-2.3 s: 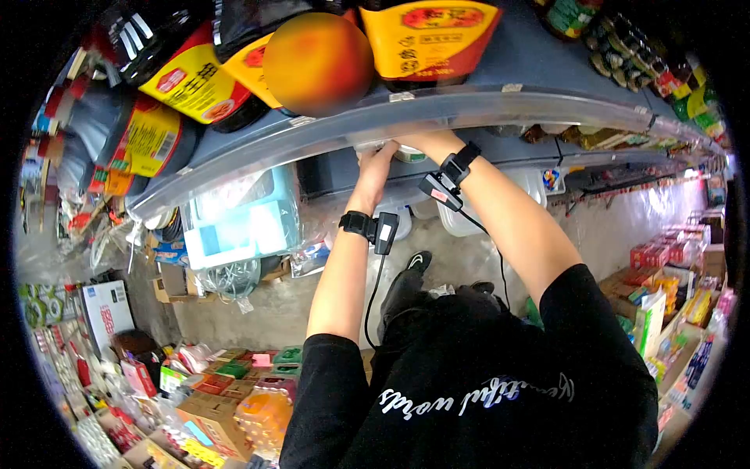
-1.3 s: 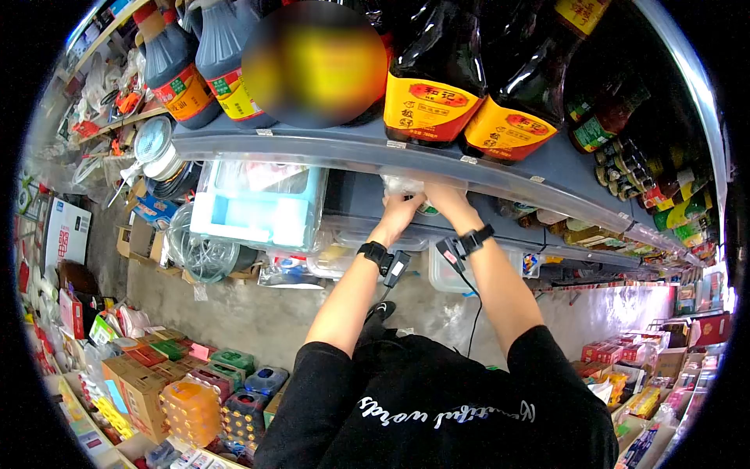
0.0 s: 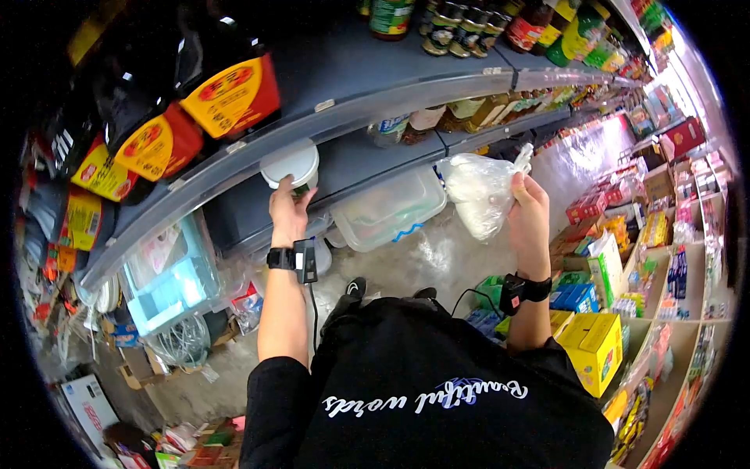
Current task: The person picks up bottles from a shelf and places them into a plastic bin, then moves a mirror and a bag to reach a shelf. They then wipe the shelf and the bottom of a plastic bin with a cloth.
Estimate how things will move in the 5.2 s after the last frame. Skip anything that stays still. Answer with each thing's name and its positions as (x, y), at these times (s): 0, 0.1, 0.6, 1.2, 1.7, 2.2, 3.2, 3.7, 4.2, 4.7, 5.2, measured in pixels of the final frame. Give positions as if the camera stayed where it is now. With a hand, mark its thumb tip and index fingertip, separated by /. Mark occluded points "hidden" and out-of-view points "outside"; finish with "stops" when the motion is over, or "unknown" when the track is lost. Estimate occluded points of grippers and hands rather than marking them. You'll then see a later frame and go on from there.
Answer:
white lidded plastic tub: (289, 165) (292, 164) (355, 167) (524, 195) (512, 183) (507, 157) (515, 140) stops
clear plastic bag of white contents: (480, 192) (493, 204) (510, 247) (535, 231) (540, 251) (522, 251) (518, 247) (521, 248) (519, 247) (484, 150) (487, 139)
left hand: (288, 174)/(293, 174) (286, 176)/(289, 176) (327, 181)/(325, 176) (501, 200)/(484, 195) (493, 187)/(486, 182) (492, 164)/(488, 164) (500, 116)/(498, 114) (503, 114)/(502, 116) (494, 165)/(492, 172) (482, 186)/(479, 190) (474, 198)/(470, 205)
right hand: (518, 172)/(499, 173) (534, 190)/(520, 187) (539, 249)/(535, 253) (561, 247)/(558, 249) (559, 252)/(557, 255) (535, 253)/(533, 254) (529, 253)/(527, 256) (532, 255)/(530, 257) (528, 250)/(527, 251) (504, 154)/(504, 152) (501, 228)/(498, 226)

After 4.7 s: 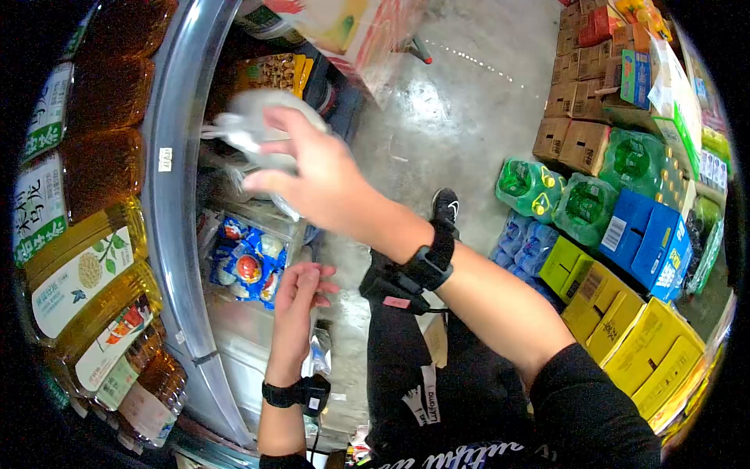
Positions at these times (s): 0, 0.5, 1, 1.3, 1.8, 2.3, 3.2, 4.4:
clear plastic bag of white contents: (267, 123) (245, 97) hidden hidden hidden hidden hidden hidden
stack of plastic-wrapped blue and pink mirrors: outside outside outside outside outside outside (229, 466) (231, 454)
left hand: (312, 271)/(321, 268) (321, 309)/(332, 305) (264, 446)/(276, 426) (264, 456)/(270, 439) (275, 448)/(278, 435) outside/(309, 464) outside/(245, 459) outside/(233, 460)
right hand: (255, 175)/(267, 135) (438, 271)/(433, 257) (556, 238)/(554, 217) (560, 301)/(556, 271) outside/(338, 462) outside outside/(256, 467) outside/(241, 460)

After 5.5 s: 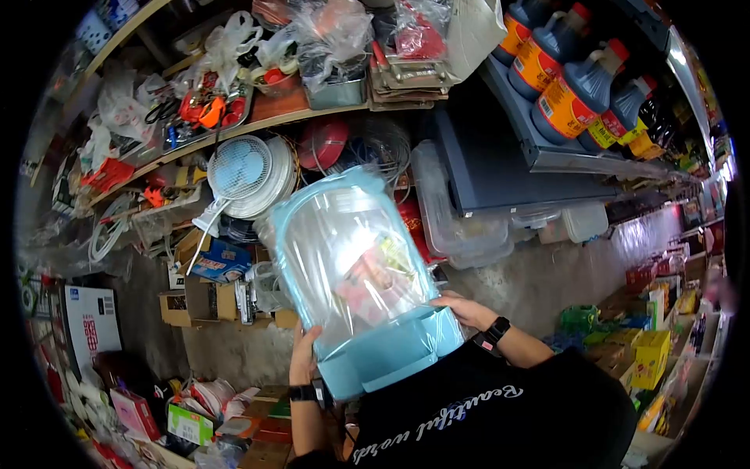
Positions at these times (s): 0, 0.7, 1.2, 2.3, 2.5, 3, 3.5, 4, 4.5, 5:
stack of plastic-wrapped blue and pink mirrors: (361, 279) (338, 307) (338, 315) (323, 273) (327, 275) (344, 278) (359, 260) stops
left hand: (319, 329)/(312, 314) (336, 355)/(342, 354) (373, 370)/(370, 367) (359, 296)/(351, 292) (356, 302)/(348, 294) (343, 308)/(342, 304) (333, 286)/(344, 289) (348, 297)/(352, 307) (351, 286)/(342, 276) (356, 288)/(351, 281)
right hand: (431, 299)/(422, 300) (381, 282)/(383, 283) (374, 263)/(362, 260) (354, 239)/(344, 232) (375, 272)/(366, 267) (409, 295)/(409, 285) (416, 286)/(426, 286) (419, 294)/(421, 296) (446, 303)/(450, 303) (451, 306)/(453, 305)

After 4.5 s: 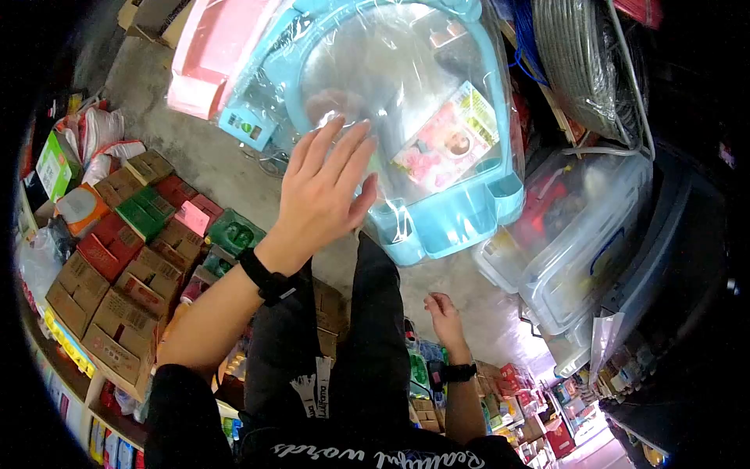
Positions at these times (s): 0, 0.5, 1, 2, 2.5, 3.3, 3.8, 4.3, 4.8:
blue cleaning cloth: hidden hidden hidden hidden hidden (119, 453) (84, 388) (83, 369) outside
left hand: (361, 174)/(370, 143) (361, 178)/(369, 160) (350, 179)/(365, 169) (169, 311)/(181, 284) (437, 427)/(449, 399) (442, 453)/(445, 438) outside outside/(433, 464) (446, 464)/(447, 455)
right hand: (430, 298)/(431, 296) (428, 303)/(429, 299) (432, 306)/(434, 300) (437, 419)/(439, 412) (403, 466)/(411, 456) (289, 457)/(285, 455) (103, 385)/(92, 372) (102, 377)/(93, 364) outside

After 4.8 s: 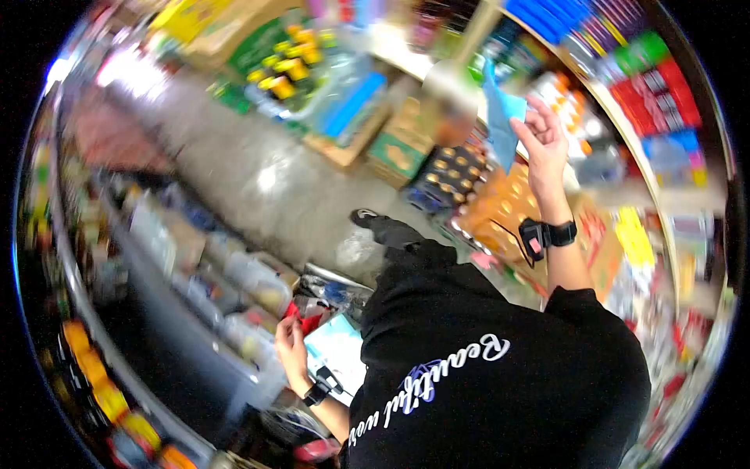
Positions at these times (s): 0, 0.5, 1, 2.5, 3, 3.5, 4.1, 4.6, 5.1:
blue cleaning cloth: (502, 115) (207, 195) (179, 343) (179, 343) (179, 343) (179, 343) (179, 343) (178, 341) (183, 334)
left hand: (297, 324)/(296, 318) (341, 394)/(340, 391) (384, 396)/(380, 396) unknown
right hand: (515, 123)/(524, 100) (181, 196)/(189, 189) (228, 386)/(222, 380) unknown

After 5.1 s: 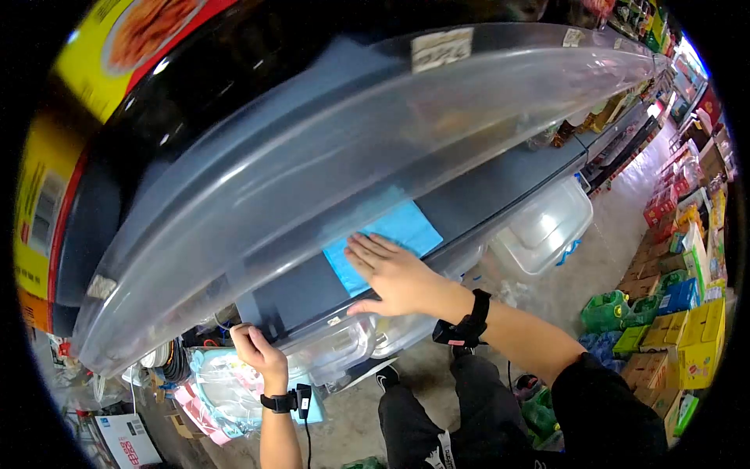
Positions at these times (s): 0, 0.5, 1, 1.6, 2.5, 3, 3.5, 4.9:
blue cleaning cloth: (382, 243) (406, 264) (397, 246) (385, 225) hidden hidden hidden hidden
right hand: (353, 304)/(354, 250) (359, 290)/(359, 268) (365, 289)/(368, 277) (361, 251)/(365, 253) (499, 100)/(498, 102) (490, 100)/(496, 102) (456, 102)/(465, 97) (339, 124)/(341, 104)

